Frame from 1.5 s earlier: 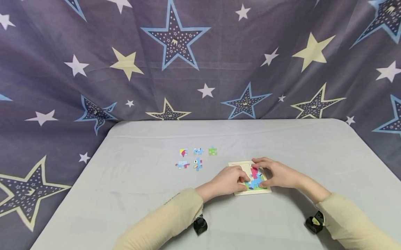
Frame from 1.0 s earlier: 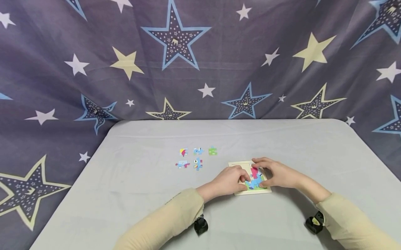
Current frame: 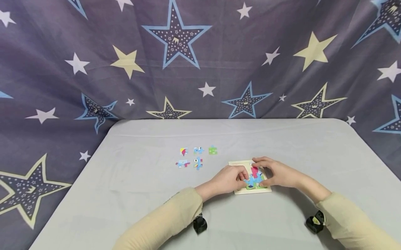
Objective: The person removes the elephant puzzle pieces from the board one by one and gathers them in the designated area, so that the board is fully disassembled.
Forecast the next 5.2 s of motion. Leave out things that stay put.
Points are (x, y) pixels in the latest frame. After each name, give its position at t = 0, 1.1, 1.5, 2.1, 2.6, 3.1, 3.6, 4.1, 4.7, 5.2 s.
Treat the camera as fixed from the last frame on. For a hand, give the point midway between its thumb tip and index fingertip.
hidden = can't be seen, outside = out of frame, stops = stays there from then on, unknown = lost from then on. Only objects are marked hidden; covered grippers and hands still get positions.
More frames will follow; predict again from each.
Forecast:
blue and green edge puzzle piece with dark spot: (251, 183) (234, 168) (222, 164) (214, 160) stops
left hand: (242, 182) (227, 164) (215, 159) (207, 157) (208, 156) (207, 157) (207, 157) (211, 157) (229, 167) (242, 172)

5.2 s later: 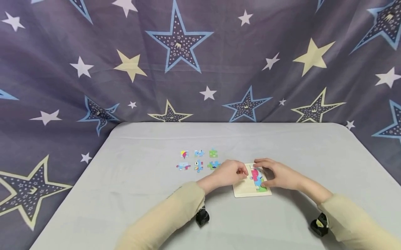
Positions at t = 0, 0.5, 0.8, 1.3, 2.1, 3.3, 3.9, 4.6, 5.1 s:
left hand: (242, 175) (246, 171) (246, 170) (245, 169) (249, 171) (249, 168) stops

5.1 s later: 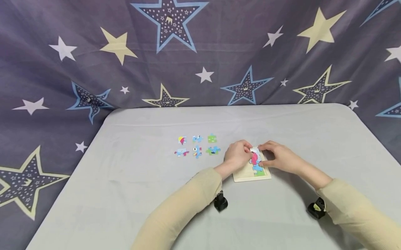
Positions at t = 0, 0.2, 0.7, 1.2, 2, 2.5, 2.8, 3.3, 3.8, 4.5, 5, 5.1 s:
pink and pale blue corner puzzle piece: (255, 154) (255, 154) (255, 154) (253, 153) (248, 152) (239, 154) (232, 156) (223, 159) (211, 162) (194, 166) (182, 167) (181, 168)
left hand: (248, 151) (247, 151) (247, 150) (245, 149) (241, 148) (231, 149) (224, 151) (215, 155) (204, 158) (187, 162) (176, 162) (175, 163)

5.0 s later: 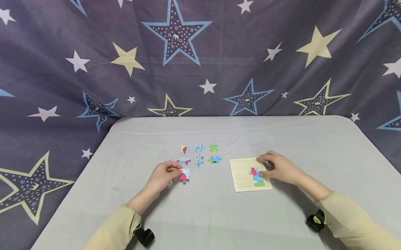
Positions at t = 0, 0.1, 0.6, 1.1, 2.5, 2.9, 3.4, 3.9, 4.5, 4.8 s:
left hand: (178, 170) (177, 171) (177, 171) (177, 171) (199, 165) (224, 169) (241, 169) (247, 168) (250, 171) (249, 171)

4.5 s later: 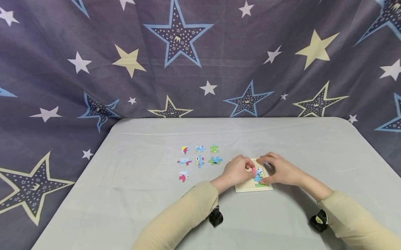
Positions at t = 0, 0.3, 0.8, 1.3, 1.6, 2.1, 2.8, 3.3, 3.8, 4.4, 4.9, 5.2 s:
pink and blue edge puzzle piece: (257, 172) (257, 171) (256, 171) (257, 171) (257, 171) (252, 169) (231, 170) (217, 172) (206, 175) (200, 176) stops
left hand: (250, 171) (250, 172) (250, 172) (249, 169) (248, 169) (244, 167) (224, 167) (210, 169) (200, 172) (194, 172) stops

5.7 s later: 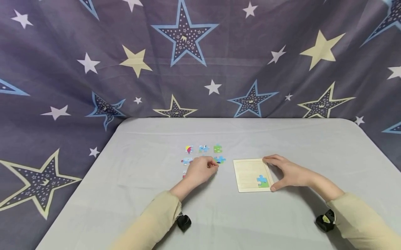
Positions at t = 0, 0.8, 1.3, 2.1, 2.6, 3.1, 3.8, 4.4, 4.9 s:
blue and green corner puzzle piece: (263, 181) (263, 181) (263, 181) (264, 181) (264, 181) (263, 181) (257, 178) (248, 175) (237, 173)
left hand: (213, 167) (247, 175) (256, 177) (258, 180) (258, 179) (257, 177) (251, 174) (242, 171) (231, 170)

